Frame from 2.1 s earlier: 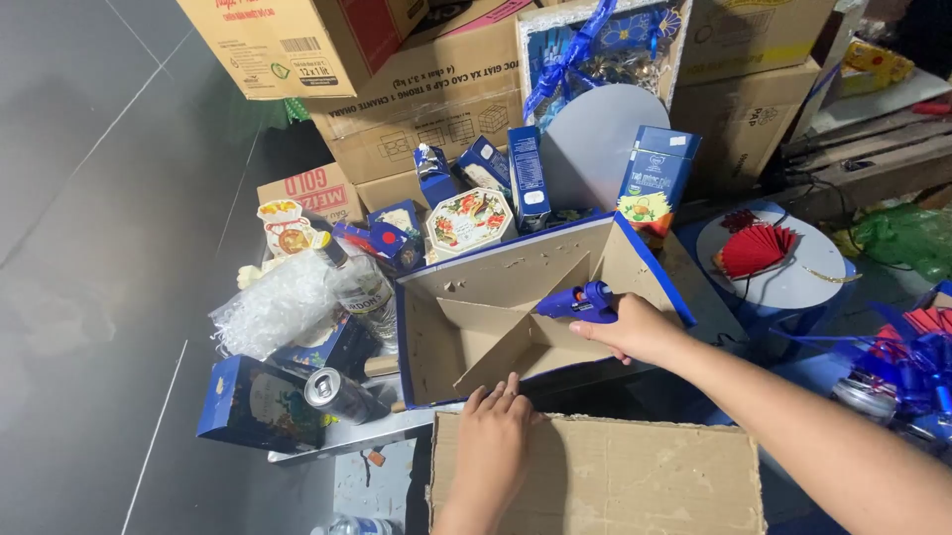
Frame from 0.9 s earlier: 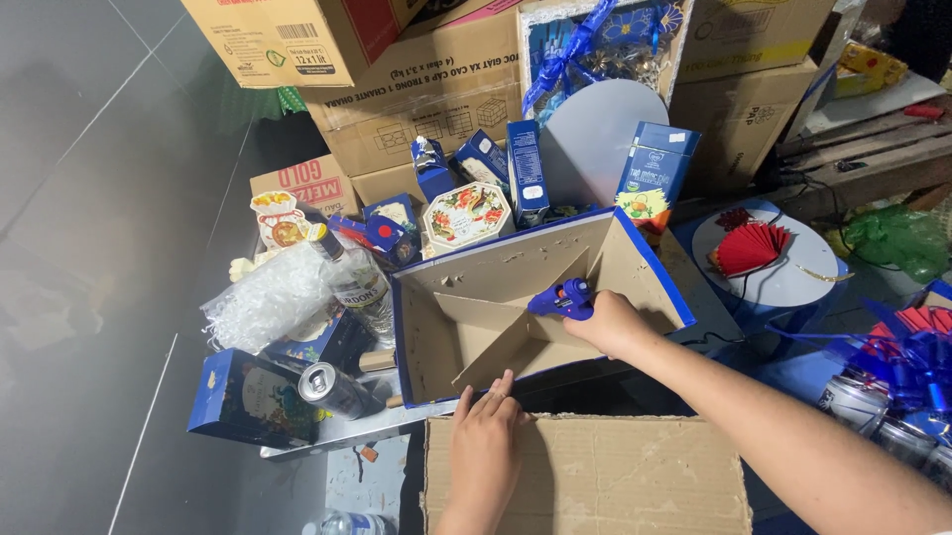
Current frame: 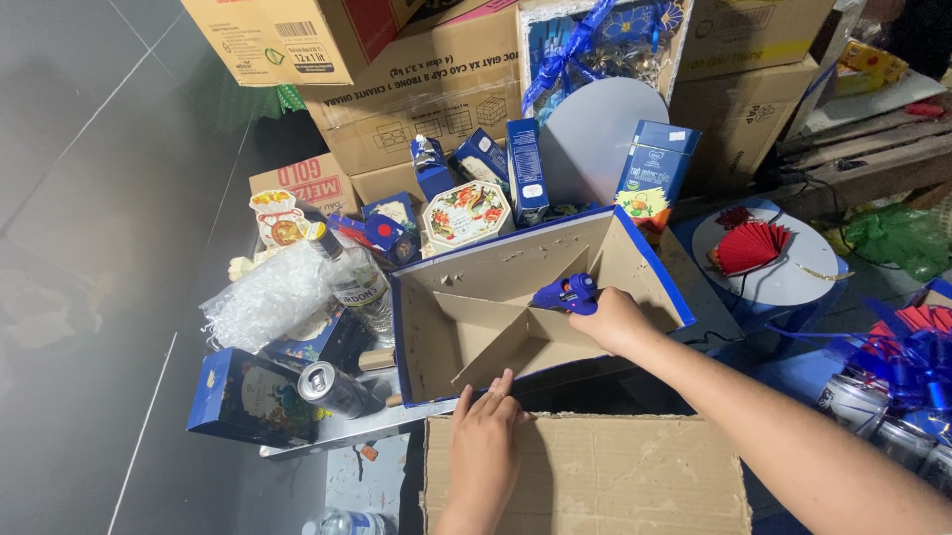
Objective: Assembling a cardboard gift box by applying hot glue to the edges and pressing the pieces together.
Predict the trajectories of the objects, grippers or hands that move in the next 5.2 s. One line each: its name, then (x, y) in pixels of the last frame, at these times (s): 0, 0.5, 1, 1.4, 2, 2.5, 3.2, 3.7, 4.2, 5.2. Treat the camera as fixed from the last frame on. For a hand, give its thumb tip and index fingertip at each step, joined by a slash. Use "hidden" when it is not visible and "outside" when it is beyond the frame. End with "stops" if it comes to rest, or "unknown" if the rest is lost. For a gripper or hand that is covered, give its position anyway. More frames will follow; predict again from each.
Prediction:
blue hot glue gun: (567, 294) (570, 293) (565, 301) (565, 300) (560, 295) (560, 296) (562, 294) (568, 294) (608, 277) hidden
right hand: (568, 316)/(586, 312) (574, 316)/(590, 318) (568, 324)/(583, 326) (568, 324)/(582, 327) (556, 317)/(575, 311) (563, 320)/(578, 325) (564, 319)/(582, 321) (572, 321)/(589, 322) (593, 301)/(597, 299) (712, 320)/(717, 297)

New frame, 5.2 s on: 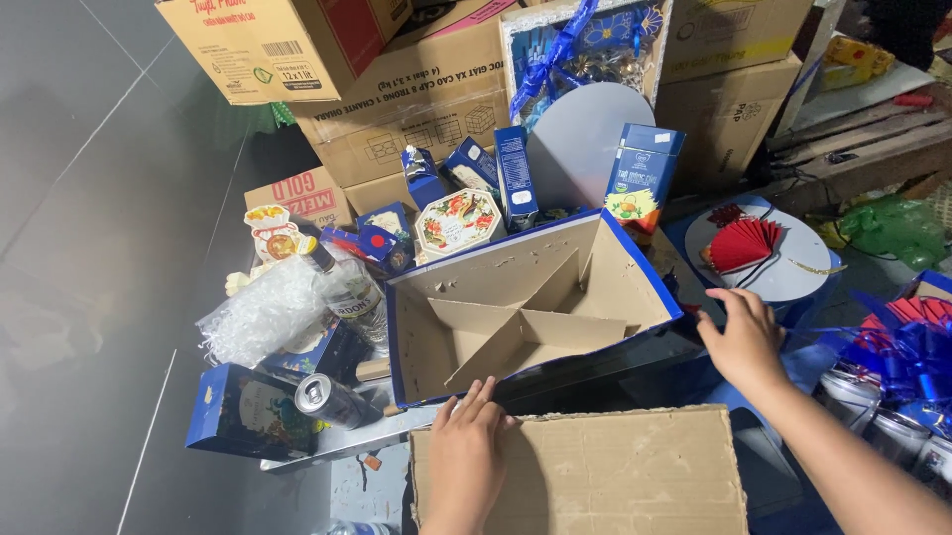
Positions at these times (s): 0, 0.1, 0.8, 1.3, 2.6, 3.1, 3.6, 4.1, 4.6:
rectangular brown cardboard sheet: (576, 479) (576, 469) (531, 286) (523, 308) stops
left hand: (507, 416)/(498, 430) (492, 412)/(490, 418) (484, 331)/(475, 302) (518, 344)/(512, 314) (535, 314)/(522, 285) (535, 313)/(522, 284) (537, 321)/(519, 284) (544, 327)/(510, 283) unknown
right hand: (703, 318)/(707, 295) (724, 310)/(712, 304) (637, 249)/(646, 221) (599, 282)/(616, 251) (527, 298)/(526, 268) (527, 298)/(524, 270) (526, 299)/(524, 270) (518, 303)/(526, 267) (521, 302)/(531, 262)

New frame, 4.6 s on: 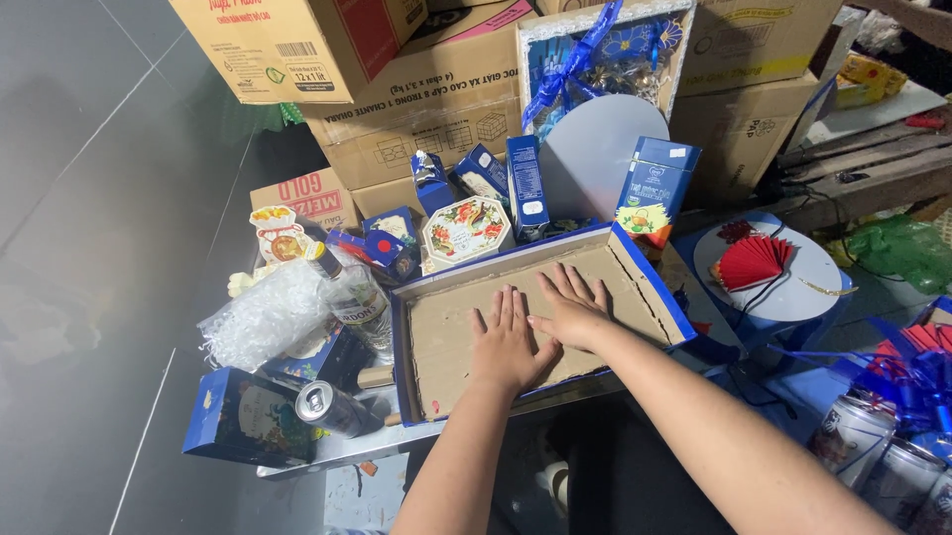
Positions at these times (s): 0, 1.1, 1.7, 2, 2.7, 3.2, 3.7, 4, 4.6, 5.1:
right hand: (529, 315)/(540, 274) (526, 316)/(539, 274) (531, 308)/(539, 274) (530, 315)/(539, 276) (533, 310)/(540, 276) (534, 309)/(541, 276) (590, 293)/(580, 278) (589, 323)/(586, 313) (585, 328)/(586, 319) (591, 320)/(590, 322)

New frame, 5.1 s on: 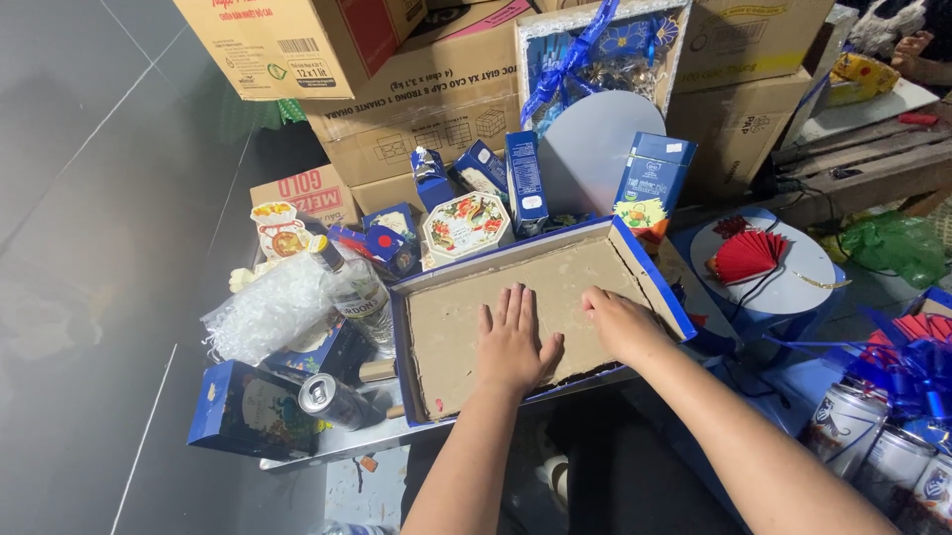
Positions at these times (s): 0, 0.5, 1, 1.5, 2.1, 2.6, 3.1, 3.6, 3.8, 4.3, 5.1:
right hand: (590, 312)/(589, 314) (586, 317)/(590, 318) (589, 317)/(591, 313) (584, 322)/(588, 314) (587, 316)/(587, 307) (591, 312)/(593, 307) (581, 321)/(590, 306) (592, 299)/(586, 304) (590, 302)/(584, 302) (588, 297)/(577, 298) (581, 297)/(574, 309)

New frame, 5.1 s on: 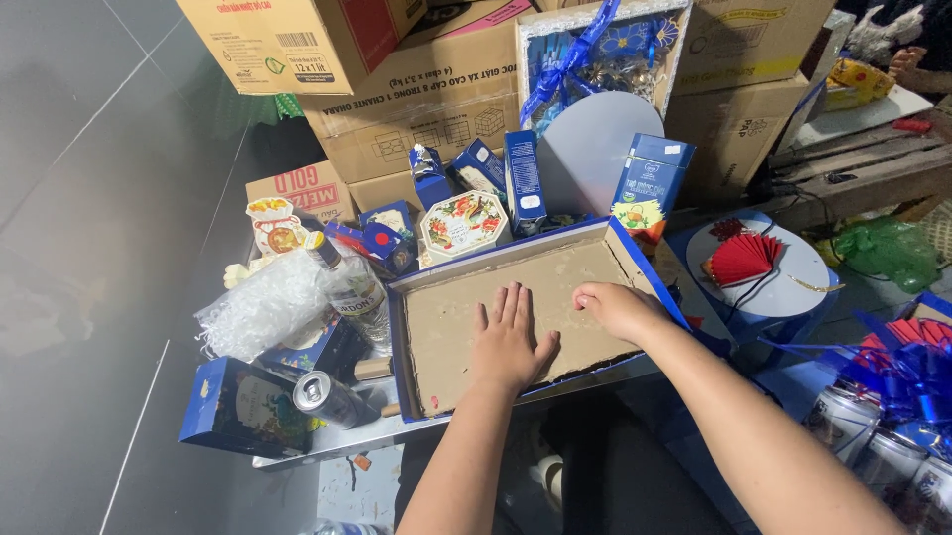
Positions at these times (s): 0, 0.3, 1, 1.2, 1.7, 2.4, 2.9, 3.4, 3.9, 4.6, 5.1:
right hand: (578, 297)/(571, 309) (581, 295)/(570, 304) (587, 295)/(576, 307) (588, 301)/(583, 304) (588, 312)/(579, 329) (571, 311)/(581, 316) stops

